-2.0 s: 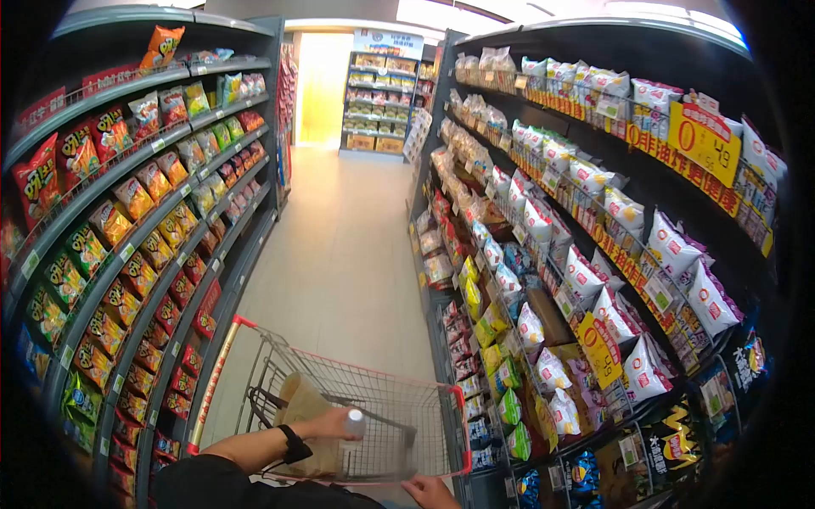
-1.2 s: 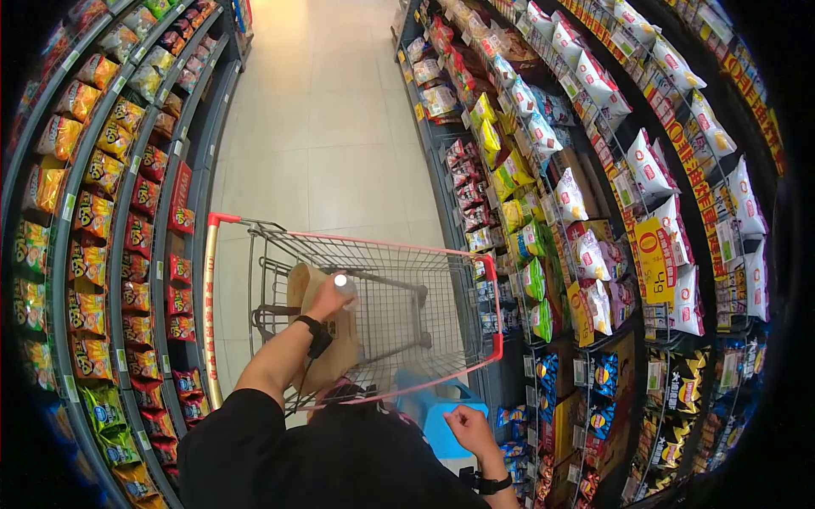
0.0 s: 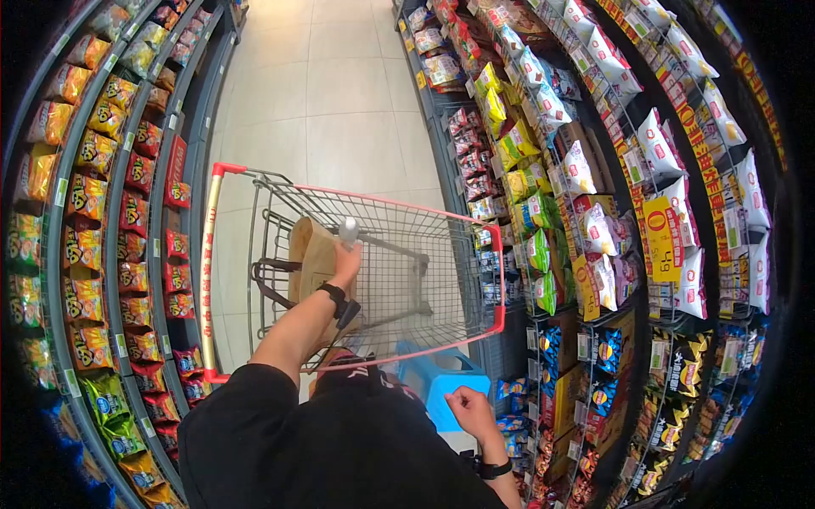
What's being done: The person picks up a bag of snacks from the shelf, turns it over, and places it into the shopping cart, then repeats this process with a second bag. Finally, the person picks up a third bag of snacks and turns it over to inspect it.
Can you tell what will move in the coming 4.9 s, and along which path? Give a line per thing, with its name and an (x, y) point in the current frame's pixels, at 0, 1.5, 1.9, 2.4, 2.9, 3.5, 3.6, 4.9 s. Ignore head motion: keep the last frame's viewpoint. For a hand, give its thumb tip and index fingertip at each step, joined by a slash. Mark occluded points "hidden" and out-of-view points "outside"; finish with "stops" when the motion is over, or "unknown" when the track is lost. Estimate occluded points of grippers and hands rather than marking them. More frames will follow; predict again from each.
clear water bottle with white cap: (348, 234) (321, 190) (321, 190) (321, 190) (321, 190) (321, 190) (321, 190) hidden
wire shopping cart with red trim: (363, 271) (364, 259) (367, 245) (383, 227) (375, 220) (375, 198) (375, 193) (370, 188)
white and purple snack bag: (602, 282) (602, 282) (602, 282) (602, 282) (601, 282) (615, 280) (613, 275) (530, 270)
left hand: (358, 243)/(346, 241) (373, 352)/(388, 344) (381, 328)/(391, 315) (409, 307)/(407, 296) (399, 292)/(397, 281) (408, 259)/(407, 258) (407, 254)/(405, 254) (517, 279)/(522, 243)
right hand: (448, 396)/(456, 406) (460, 400)/(462, 403) (502, 386)/(503, 386) (609, 334)/(628, 324) (610, 307)/(623, 293) (627, 302)/(632, 303) (628, 301)/(633, 302) (591, 265)/(592, 262)

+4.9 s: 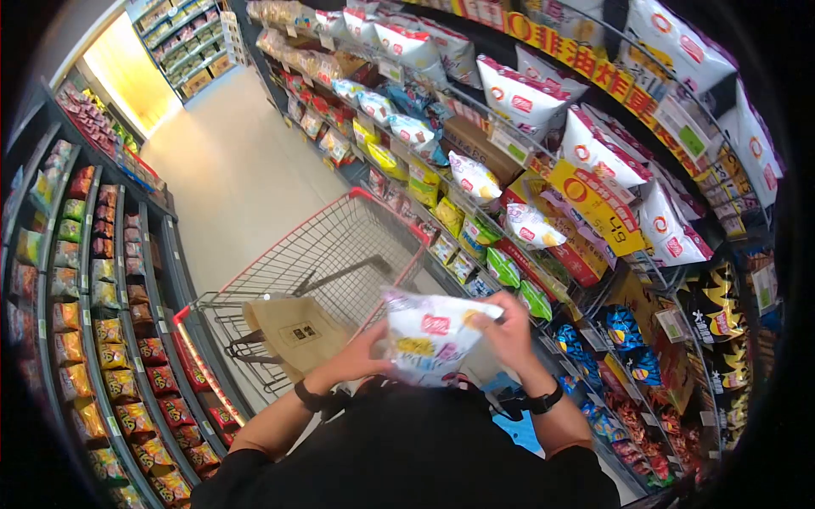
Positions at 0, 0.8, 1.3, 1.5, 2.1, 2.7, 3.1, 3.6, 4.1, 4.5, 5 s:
white and purple snack bag: (430, 336) (442, 350) (466, 313) (477, 307) (454, 277) (466, 312) (467, 297) (445, 310) (425, 290) (376, 300) (361, 291)
left hand: (395, 365)/(398, 323) (468, 372)/(456, 341) (486, 339)/(470, 302) (509, 332)/(485, 294) (491, 344)/(450, 294) (487, 352)/(474, 307) (491, 336)/(463, 294) (456, 314)/(450, 299) (415, 316)/(387, 290) (336, 280)/(345, 277) (341, 265)/(344, 268)
right hand: (472, 316)/(478, 309) (716, 395)/(712, 398) (539, 348)/(532, 296) (522, 342)/(515, 304) (499, 352)/(506, 301) (531, 335)/(507, 301) (513, 318)/(503, 291) (489, 308)/(470, 303) (424, 304)/(434, 267) (371, 287)/(373, 270) (424, 273)/(431, 261)

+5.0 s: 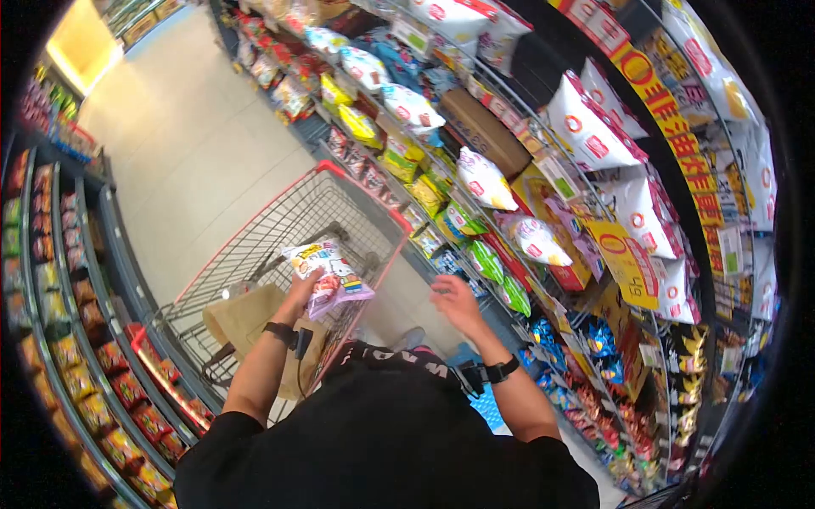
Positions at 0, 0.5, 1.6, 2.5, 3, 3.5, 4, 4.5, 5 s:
white and purple snack bag: (327, 274) (330, 244) stops
white and purple snack bag: (539, 241) (539, 241) (506, 271) (375, 302) (337, 301) (354, 312) (356, 297) (347, 310) (348, 313)
left hand: (321, 271)/(321, 270) (345, 265)/(342, 265) (371, 320)/(367, 300) (345, 328)/(316, 292) (338, 331)/(321, 293) (333, 320)/(344, 297) (336, 319)/(319, 287) (327, 322)/(320, 289) (328, 325)/(332, 304)
right hand: (432, 298)/(437, 280) (561, 278)/(577, 264) (528, 289)/(536, 272) (379, 318)/(394, 286) (383, 323)/(388, 277) (385, 306)/(372, 296) (369, 324)/(380, 276) (378, 326)/(376, 291) (379, 319)/(381, 300)

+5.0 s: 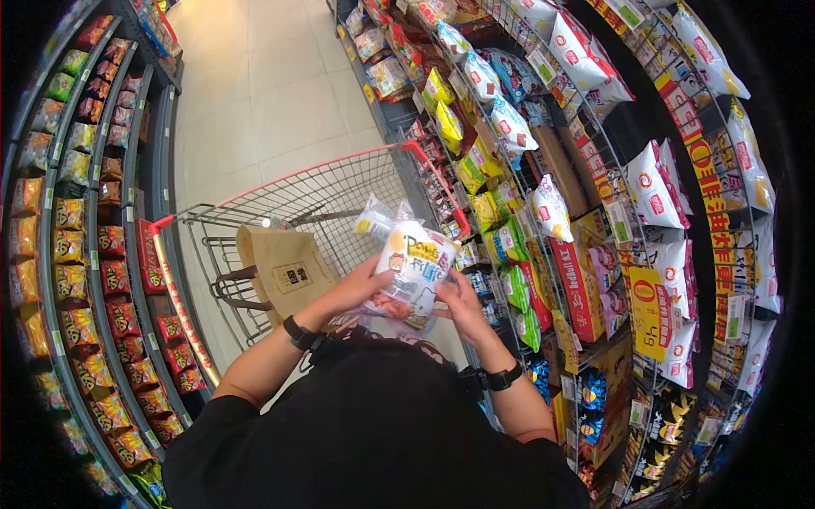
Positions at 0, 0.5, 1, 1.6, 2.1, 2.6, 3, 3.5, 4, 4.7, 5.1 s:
wire shopping cart with red trim: (309, 248) (309, 248) (309, 248) (309, 248) (309, 248) (328, 214) (328, 195) (327, 179) (314, 191) (319, 183) (328, 172)
white and purple snack bag: (410, 272) (353, 253) (347, 283) (345, 276) (339, 252) stops
white and blue snack bag: (512, 126) (512, 126) (512, 126) (512, 126) (512, 126) (512, 126) (512, 126) (512, 126) (512, 126) (525, 126) (528, 190)
left hand: (394, 274)/(398, 259) (348, 273)/(341, 238) (355, 293)/(359, 267) (386, 294)/(377, 291) (404, 299)/(393, 289) (442, 256)/(442, 243) (431, 241)/(434, 235) (430, 236)/(439, 233) (417, 233)/(434, 211) (435, 209)/(440, 189) (442, 195)/(451, 187)
right hand: (440, 286)/(441, 273) (444, 301)/(440, 286) (467, 307)/(462, 296) (500, 291)/(492, 283) (564, 272)/(549, 255) (729, 314)/(736, 185) (738, 254)/(713, 113) (668, 169)/(608, 90) (523, 148)/(542, 134) (549, 135)/(548, 137) (595, 193)/(595, 199)

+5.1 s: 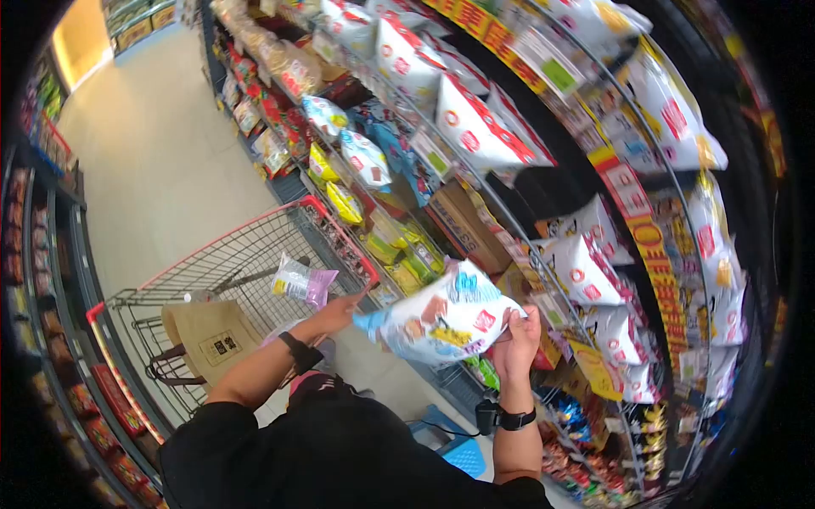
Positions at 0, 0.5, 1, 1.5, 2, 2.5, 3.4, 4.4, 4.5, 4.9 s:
white and blue snack bag: (442, 318) (464, 399) (470, 423) (493, 458) (487, 453) (475, 415) (378, 379) (272, 306) (260, 297) (248, 295)
left hand: (357, 314)/(364, 299) (475, 436)/(493, 384) (510, 450)/(515, 426) (531, 494)/(559, 467) (527, 493)/(554, 464) (502, 443)/(501, 417) (373, 384)/(396, 380) (253, 297)/(243, 294) (251, 299)/(241, 294) (274, 323)/(279, 320)
right hand: (516, 311)/(518, 315) (526, 410)/(528, 410) (503, 450)/(512, 431) (533, 454)/(520, 441) (528, 451)/(511, 441) (521, 457)/(525, 435) (468, 452)/(454, 433) (343, 280)/(356, 257) (354, 245)/(376, 222) (375, 185)/(385, 177)

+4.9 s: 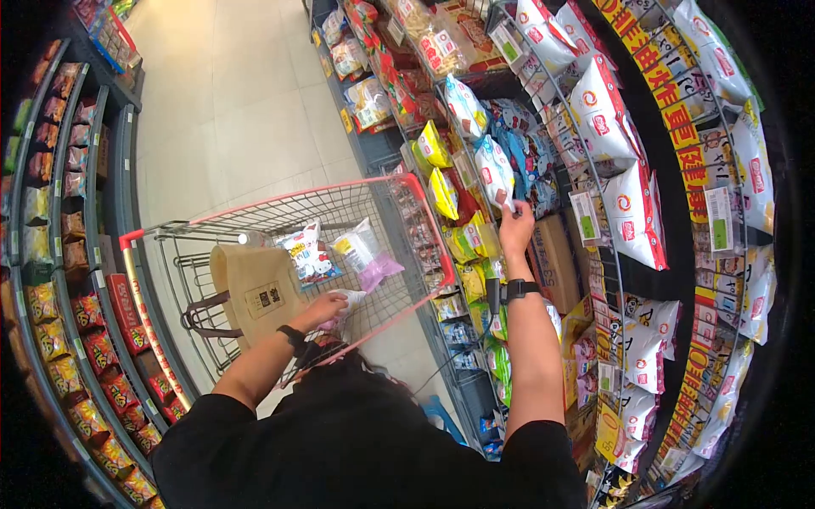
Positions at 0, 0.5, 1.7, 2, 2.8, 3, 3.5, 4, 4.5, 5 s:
white and blue snack bag: (495, 173) (519, 227) (504, 471) (503, 473) (488, 384) (424, 345) (313, 269) (317, 272) (324, 279) (318, 283)
left hand: (345, 303)/(347, 299) (365, 301)/(365, 289) (509, 492)/(530, 469) (512, 493)/(536, 475) (483, 386)/(484, 358) (433, 311)/(444, 321) (323, 252)/(352, 266) (287, 254)/(312, 252) (317, 288)/(329, 286) (305, 296)/(316, 293)
right hand: (503, 205)/(513, 200) (545, 268)/(548, 268) (525, 460)/(514, 447) (519, 452)/(509, 443) (512, 400)/(505, 386) (505, 406)/(495, 384) (463, 331)/(451, 323) (456, 227)/(459, 208) (463, 148)/(468, 128) (475, 153)/(486, 127)

